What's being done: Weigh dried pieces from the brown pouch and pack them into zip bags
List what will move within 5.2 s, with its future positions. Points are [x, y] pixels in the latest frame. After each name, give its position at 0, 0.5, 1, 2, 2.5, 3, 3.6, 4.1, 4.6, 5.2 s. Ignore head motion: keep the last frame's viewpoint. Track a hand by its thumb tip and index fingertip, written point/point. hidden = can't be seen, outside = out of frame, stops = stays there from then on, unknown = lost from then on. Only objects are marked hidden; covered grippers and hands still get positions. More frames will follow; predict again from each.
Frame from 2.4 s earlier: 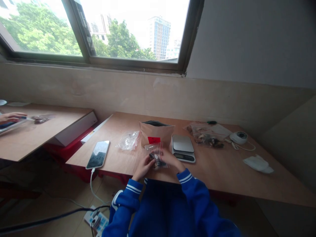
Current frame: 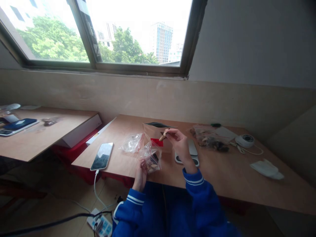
clear zip bag with red seal: [151, 159] [153, 157] [148, 159] [137, 162] [133, 159] [141, 157] [152, 154] [153, 156] [158, 154] [156, 155]
pale dried stick piece: [162, 137] [157, 126] hidden hidden hidden hidden hidden hidden hidden hidden
dark dried pieces: hidden hidden hidden hidden hidden hidden [155, 162] [160, 163] [162, 158] [160, 158]
right hand: [166, 134]/[166, 132] [161, 125]/[155, 126] [165, 129]/[152, 126] [156, 145]/[152, 147] [140, 155]/[137, 157] [163, 125]/[159, 124] [162, 152]/[162, 152] [156, 170]/[153, 161] [159, 163]/[157, 157] [160, 160]/[158, 154]

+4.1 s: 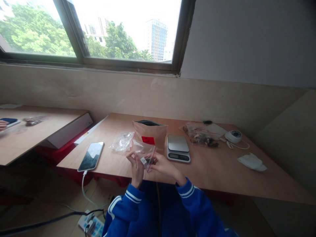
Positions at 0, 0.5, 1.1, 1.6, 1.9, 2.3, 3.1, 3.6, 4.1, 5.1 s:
dark dried pieces: [151, 161] [153, 156] [151, 156] [153, 157] [156, 155] [157, 133] [145, 121] hidden hidden hidden
left hand: [138, 153]/[135, 154] [144, 161]/[143, 154] [141, 161]/[138, 156] [143, 161]/[141, 159] [141, 160]/[140, 159] [138, 162]/[136, 161] [138, 163]/[135, 163] [138, 163]/[136, 161] [141, 163]/[141, 161] [136, 163]/[134, 161]
right hand: [146, 168]/[143, 159] [149, 161]/[148, 155] [151, 157]/[149, 152] [149, 158]/[148, 153] [148, 157]/[149, 152] [158, 135]/[158, 130] [147, 124]/[139, 120] [158, 145]/[154, 150] [141, 159]/[143, 158] [154, 154]/[148, 154]

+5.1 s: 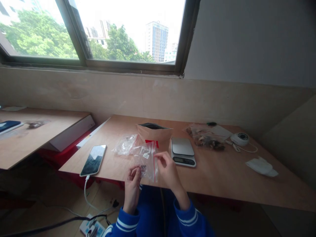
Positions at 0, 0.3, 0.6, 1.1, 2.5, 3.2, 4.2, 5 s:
clear zip bag with red seal: [146, 162] [146, 164] [147, 165] [148, 162] [148, 161] [150, 175] [126, 145] [126, 145]
clear zip bag with red seal: hidden hidden hidden hidden hidden [213, 142] [210, 140] [196, 184]
left hand: [140, 169]/[138, 166] [141, 169]/[140, 167] [143, 170]/[141, 168] [143, 169]/[142, 167] [143, 172]/[141, 169] [145, 169]/[145, 167] [121, 142]/[115, 138] [192, 190]/[196, 195]
right hand: [159, 159]/[153, 158] [146, 167]/[146, 166] [145, 170]/[145, 167] [147, 166]/[148, 166] unknown

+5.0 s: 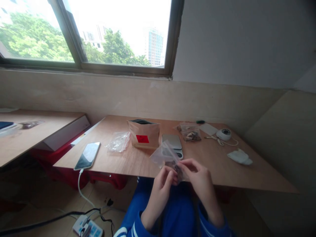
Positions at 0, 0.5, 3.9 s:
clear zip bag with red seal: [168, 160] [164, 175] [141, 146]
left hand: [171, 171]/[175, 176] [170, 176]/[172, 182] [133, 149]/[142, 146]
right hand: [180, 163]/[180, 165] [171, 178]/[167, 180] [146, 124]/[139, 116]

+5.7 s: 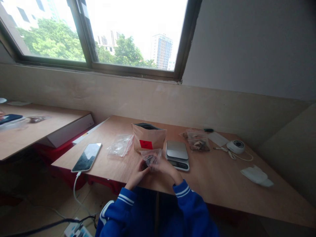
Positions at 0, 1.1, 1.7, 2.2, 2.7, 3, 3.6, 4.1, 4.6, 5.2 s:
dark dried pieces: [150, 161] [146, 163] [147, 162] [149, 161] [151, 159] [151, 158] [158, 153] [149, 124] hidden hidden
left hand: [151, 167]/[150, 157] [149, 165]/[149, 157] [149, 164]/[149, 156] [149, 165]/[149, 156] [148, 163]/[149, 156] [148, 163]/[149, 154] [146, 163]/[146, 157] [146, 163]/[145, 158] [145, 162]/[145, 157] [138, 165]/[139, 161]
right hand: [150, 165]/[147, 157] [151, 123]/[150, 119] [148, 130]/[144, 123] [160, 152]/[157, 152] [148, 164]/[146, 157] [147, 163]/[146, 157] [159, 155]/[159, 149] [150, 127]/[148, 123] [158, 140]/[156, 135] [167, 153]/[164, 155]

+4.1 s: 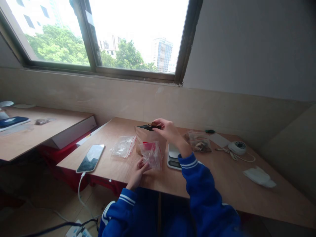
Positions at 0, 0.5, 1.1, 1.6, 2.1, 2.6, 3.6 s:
clear zip bag with red seal: [151, 156] [151, 156] [152, 160] [124, 142] [127, 141] [125, 144] [125, 144]
clear zip bag with red seal: [199, 142] [199, 142] [199, 142] [200, 141] [201, 140] [207, 141] [156, 172]
left hand: [149, 163]/[148, 159] [148, 163]/[147, 157] [142, 165]/[142, 162] [114, 149]/[113, 146] [122, 145]/[117, 142] [116, 144]/[111, 142] [152, 164]/[151, 168]
right hand: [153, 128]/[151, 124] [161, 140]/[159, 136] [169, 154]/[166, 156] unknown

